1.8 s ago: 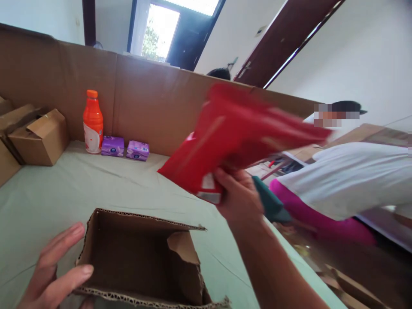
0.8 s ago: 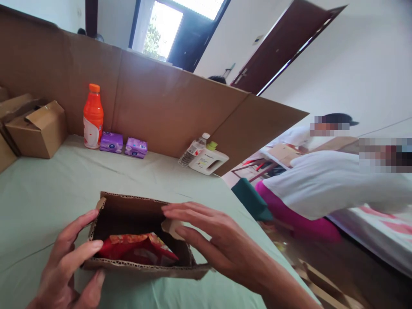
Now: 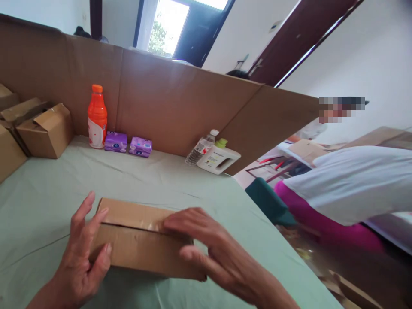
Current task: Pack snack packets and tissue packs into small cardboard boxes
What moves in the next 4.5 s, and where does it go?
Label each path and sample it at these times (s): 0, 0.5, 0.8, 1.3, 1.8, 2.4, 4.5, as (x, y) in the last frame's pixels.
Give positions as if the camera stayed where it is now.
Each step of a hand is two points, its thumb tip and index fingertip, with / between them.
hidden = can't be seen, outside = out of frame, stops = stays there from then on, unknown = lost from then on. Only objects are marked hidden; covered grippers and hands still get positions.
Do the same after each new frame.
long cardboard box with notched flaps: (147, 239) (147, 236) (126, 224) (10, 174) (4, 169) (4, 169) outside
left hand: (103, 240)/(107, 211) (103, 264)/(122, 233) (83, 259)/(93, 231) outside (51, 226)/(38, 210) (61, 270)/(60, 243) outside
right hand: (174, 246)/(160, 223) (176, 236)/(171, 220) (168, 219)/(167, 203) (145, 237)/(142, 227) (142, 242)/(136, 237) (125, 293)/(121, 261) unknown

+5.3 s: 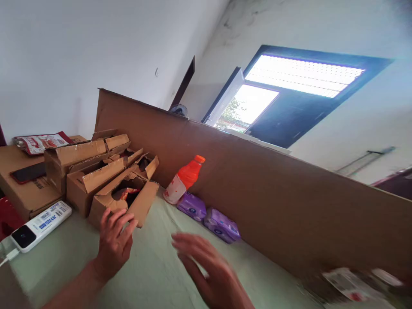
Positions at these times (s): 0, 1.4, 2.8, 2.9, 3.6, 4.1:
red snack packet with orange print: (126, 195) (214, 193) hidden hidden (196, 182) (196, 182)
long cardboard box with notched flaps: (124, 202) (120, 193) stops
clear and red snack packet: hidden hidden hidden hidden (159, 143) (194, 217)
left hand: (127, 230)/(139, 223) (141, 252)/(154, 251) (144, 228)/(149, 204) (144, 229)/(153, 206) (145, 219)/(147, 197) (145, 223)/(149, 203)
right hand: (181, 258)/(168, 251) (229, 205)/(224, 203) (143, 167)/(143, 164) (142, 167)/(143, 163) (181, 136)/(173, 137) (210, 202)/(207, 205)

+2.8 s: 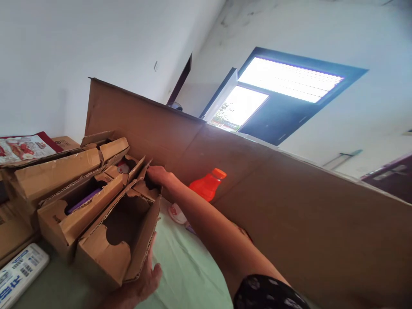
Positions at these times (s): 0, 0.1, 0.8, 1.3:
clear and red snack packet: hidden hidden (172, 155) (219, 255)
left hand: (150, 266)/(155, 233) (151, 269)/(160, 235) (151, 254)/(153, 223) (151, 259)/(154, 229)
right hand: (145, 181)/(145, 175) (144, 180)/(145, 174) (205, 147)/(192, 147) (240, 235)/(235, 239)

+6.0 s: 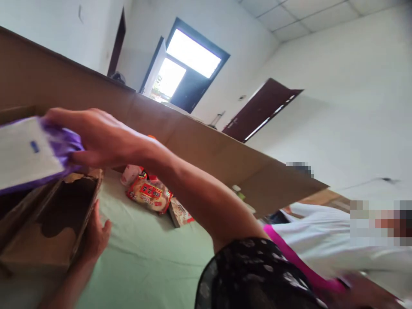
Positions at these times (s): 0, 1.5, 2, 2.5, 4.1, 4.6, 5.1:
purple tissue pack: (35, 154) hidden hidden (156, 213) stops
red snack packet with clear window: hidden outside outside (150, 158) (184, 209) stops
red snack packet with pale center: hidden hidden hidden hidden hidden (15, 129) (141, 131)
right hand: (69, 157)/(45, 136) outside outside (168, 162)/(166, 168) (29, 148)/(26, 143) (24, 131)/(28, 129) (150, 134)/(147, 139)

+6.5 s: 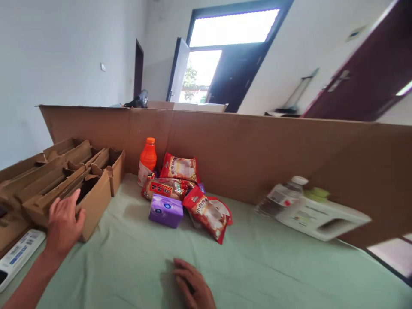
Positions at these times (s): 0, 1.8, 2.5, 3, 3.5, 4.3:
long cardboard box with notched flaps: (74, 204) hidden (176, 263) stops
red snack packet with clear window: (206, 214) (208, 210) (196, 236) (173, 254) (170, 258) (173, 258)
right hand: (177, 273)/(171, 272) (213, 212)/(214, 211) (202, 246)/(201, 243) (196, 269)/(193, 270) (170, 260)/(176, 252) (255, 287)/(237, 260)

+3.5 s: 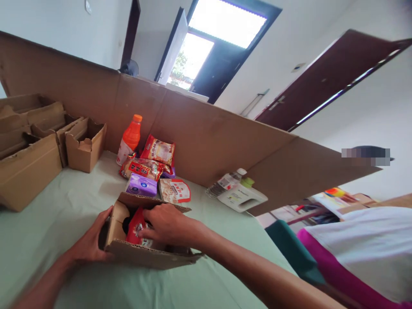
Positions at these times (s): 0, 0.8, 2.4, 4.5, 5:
long cardboard box with notched flaps: (148, 232) (157, 232) (255, 258) (290, 228) (290, 228)
purple tissue pack: (142, 186) (142, 186) (142, 186) (139, 188) (160, 206)
long taped cardboard box: (27, 172) (27, 172) hidden (86, 213) (142, 234)
left hand: (117, 257)/(113, 207) (117, 252)/(112, 204) (137, 225)/(139, 207) (37, 246)/(49, 245) (98, 244)/(112, 250)
right hand: (141, 232)/(147, 225) (209, 246)/(198, 228) (236, 265)/(223, 229) (140, 195)/(139, 177) (168, 220)/(168, 179)

